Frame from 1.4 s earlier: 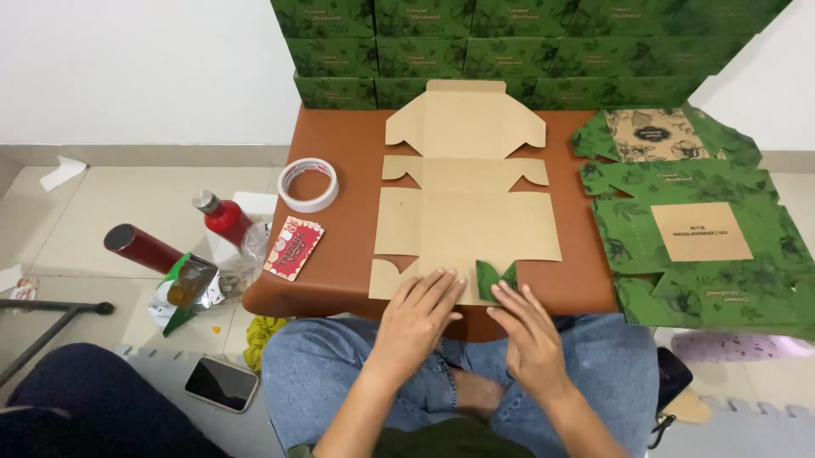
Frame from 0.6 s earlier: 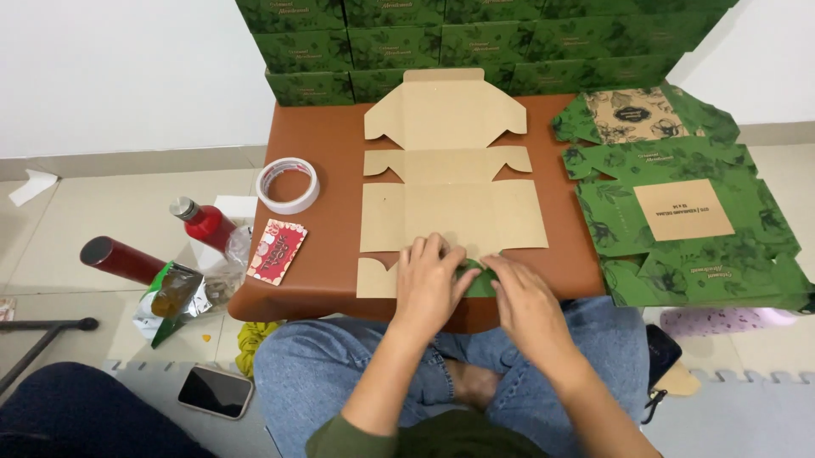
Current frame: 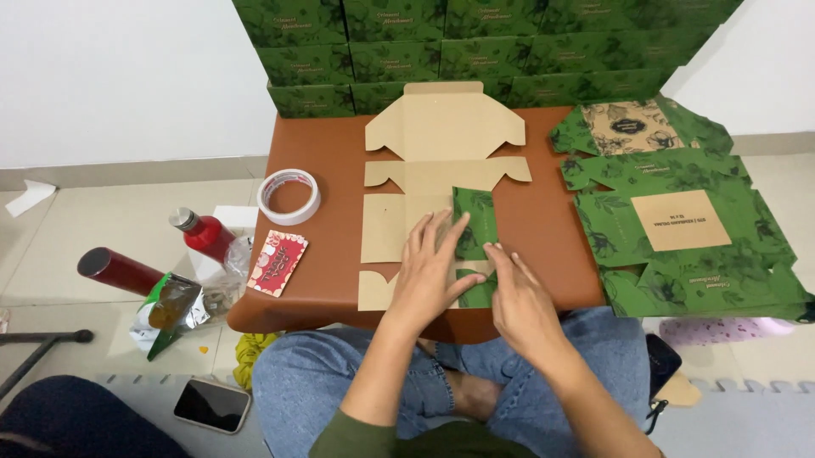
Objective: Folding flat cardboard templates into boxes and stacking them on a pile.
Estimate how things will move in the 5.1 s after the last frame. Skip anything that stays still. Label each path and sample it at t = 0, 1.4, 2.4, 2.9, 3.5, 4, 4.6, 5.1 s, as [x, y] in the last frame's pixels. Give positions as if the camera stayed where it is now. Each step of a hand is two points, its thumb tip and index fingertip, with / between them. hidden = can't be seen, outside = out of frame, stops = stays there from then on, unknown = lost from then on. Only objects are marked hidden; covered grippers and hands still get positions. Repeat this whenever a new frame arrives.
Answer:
green and brown cardboard box template: [447, 214] [446, 212] [441, 212] [447, 208] [450, 208] [431, 205] [453, 219] [456, 223]
left hand: [482, 279]/[466, 214] [480, 278]/[467, 237] [465, 254]/[463, 227] [390, 321]/[354, 294] [428, 327]/[438, 275] [432, 305]/[402, 277] [430, 310]/[402, 274] [435, 309]/[437, 270]
right hand: [506, 288]/[490, 245] [485, 188]/[478, 169] [476, 311]/[475, 262] [474, 307]/[474, 264] [452, 317]/[474, 260] [439, 311]/[438, 258] [443, 324]/[446, 272] [439, 327]/[446, 270]

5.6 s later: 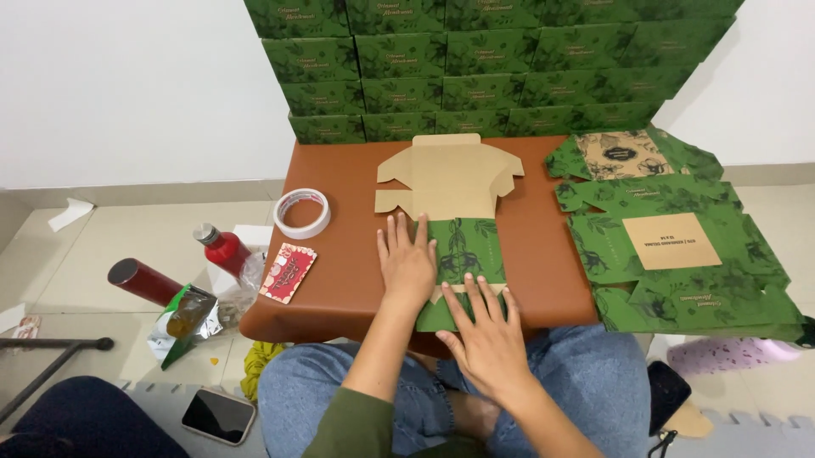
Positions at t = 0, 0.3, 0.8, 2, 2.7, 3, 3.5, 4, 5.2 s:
green and brown cardboard box template: [455, 239] [455, 240] [457, 241] [458, 234] [459, 242] [468, 240] [471, 246] [470, 249] [446, 246]
left hand: [432, 243]/[418, 215] [431, 246]/[418, 202] [432, 196]/[426, 196] [422, 197]/[428, 166] [424, 173]/[431, 153] [421, 175]/[424, 160] [381, 203]/[374, 198] [370, 241]/[358, 202] [444, 272]/[441, 273]
right hand: [441, 332]/[449, 283] [439, 332]/[448, 284] [504, 270]/[482, 245] [473, 180]/[466, 163] [468, 174]/[467, 160] [488, 131]/[479, 137] [570, 217]/[553, 191] [538, 354]/[539, 343] [507, 325]/[500, 312]

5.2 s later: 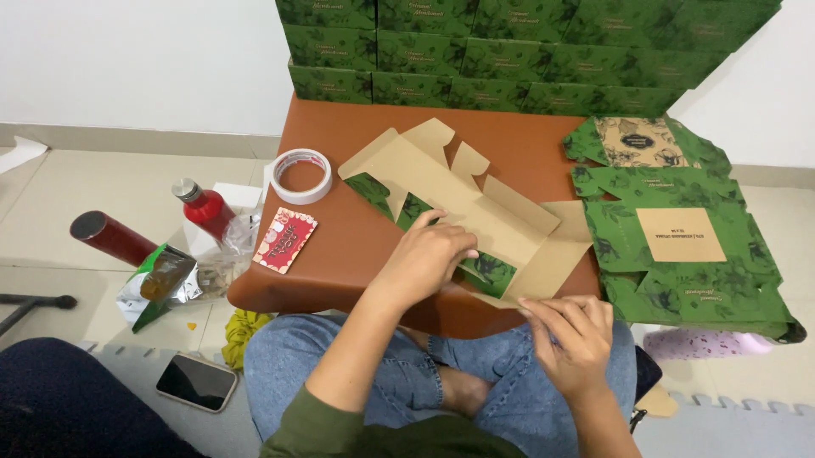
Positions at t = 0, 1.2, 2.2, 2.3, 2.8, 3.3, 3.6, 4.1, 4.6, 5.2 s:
green and brown cardboard box template: [471, 226] [483, 238] [451, 216] [452, 216] [462, 217] [469, 216] [474, 219] [473, 217] [474, 214] [466, 206]
left hand: [468, 253]/[464, 254] [462, 306]/[461, 308] [400, 295]/[395, 287] [404, 289]/[403, 285] [409, 285]/[407, 288] [429, 275]/[431, 277] [434, 270]/[433, 265] [422, 259]/[416, 263] [419, 263]/[422, 266] [455, 283]/[442, 276]
right hand: [528, 312]/[524, 299] [597, 312]/[584, 295] [463, 266]/[461, 262] [461, 267]/[457, 260] [469, 267]/[459, 264] [464, 270]/[455, 269] [472, 269]/[461, 260] [521, 260]/[514, 261] [476, 254]/[459, 257] [478, 264]/[456, 259]

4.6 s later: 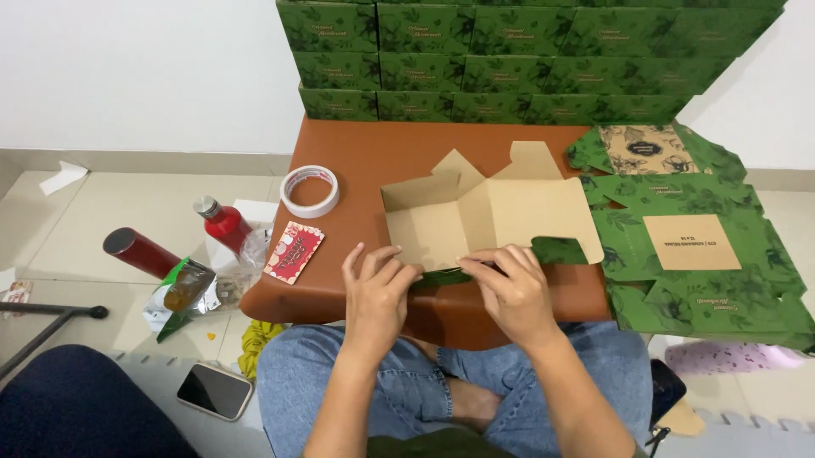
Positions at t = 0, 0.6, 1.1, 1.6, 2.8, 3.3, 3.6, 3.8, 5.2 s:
green and brown cardboard box template: [471, 223] [462, 215] [472, 239] [483, 235] [486, 233] [479, 235] [476, 233] [481, 221] [468, 230]
red patterned card: [293, 252] [293, 252] [293, 252] [293, 252] [293, 252] [293, 252] [293, 252] [293, 252] [433, 275]
left hand: [418, 272]/[421, 274] [452, 291]/[440, 284] [443, 316]/[441, 279] [397, 312]/[440, 289] [460, 282]/[473, 275] [455, 291]/[468, 286] [460, 290]/[473, 284] [443, 272]/[457, 271] [419, 305]/[427, 277]
right hand: [473, 262]/[455, 265] [476, 272]/[455, 268] [522, 293]/[517, 260] [502, 304]/[497, 292] [497, 305]/[490, 291] [493, 306]/[486, 293] [486, 305]/[478, 288] [467, 324]/[472, 273] [471, 306]/[465, 282]

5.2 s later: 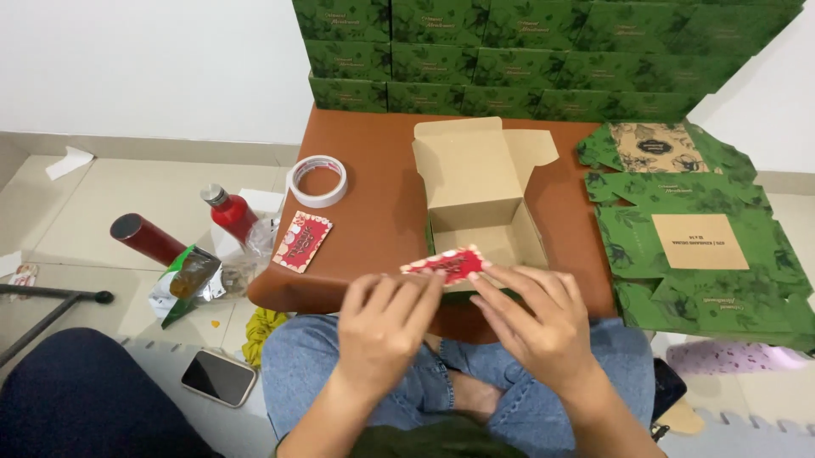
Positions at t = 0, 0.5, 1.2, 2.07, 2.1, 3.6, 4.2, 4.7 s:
green and brown cardboard box template: [479, 223] [478, 224] [485, 223] [484, 234] [485, 236] [478, 242] [480, 241] [485, 236]
red patterned card: [446, 266] [472, 236] [481, 238] [481, 238] [481, 238] hidden hidden hidden
left hand: [430, 296]/[439, 269] [464, 287]/[456, 281] [458, 279]/[453, 277] [415, 214]/[418, 188] [415, 218]/[419, 189] [420, 265]/[423, 214] [441, 282]/[446, 265] [444, 265]/[443, 257]
right hand: [481, 299]/[476, 274] [493, 235]/[500, 245] [529, 162]/[545, 145] [552, 220]/[554, 183] [554, 222]/[552, 177] [545, 273]/[536, 219] [526, 271]/[530, 256] [528, 267]/[530, 259]

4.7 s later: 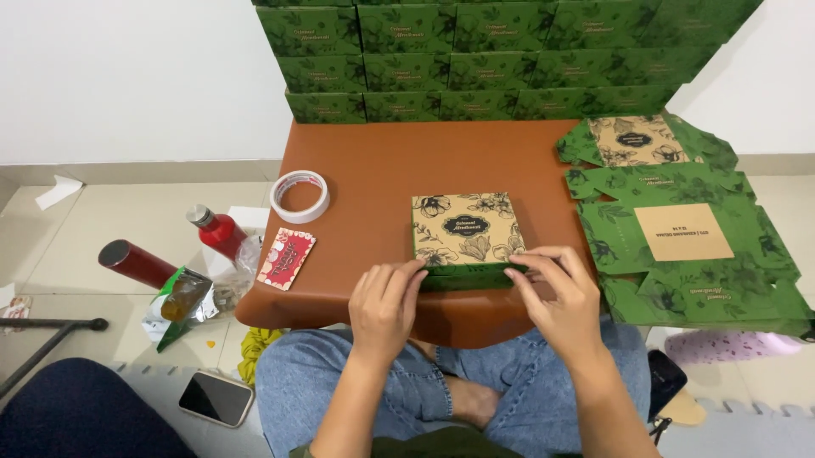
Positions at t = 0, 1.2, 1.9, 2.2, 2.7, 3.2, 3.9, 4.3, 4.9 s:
green and brown cardboard box template: [466, 238] [465, 237] outside outside outside outside outside stops
left hand: [425, 270]/[424, 261] [423, 284]/[422, 274] [576, 102]/[536, 14] [524, 161]/[509, 114] [512, 157]/[499, 114] [500, 161]/[492, 118] [496, 176]/[503, 166] [504, 219]/[501, 194] [506, 223]/[503, 197]
right hand: [510, 267]/[510, 258] [492, 299]/[509, 259] [679, 59]/outside outside outside outside [591, 269]/[624, 240] [586, 262]/[615, 236] [596, 248]/[604, 245]

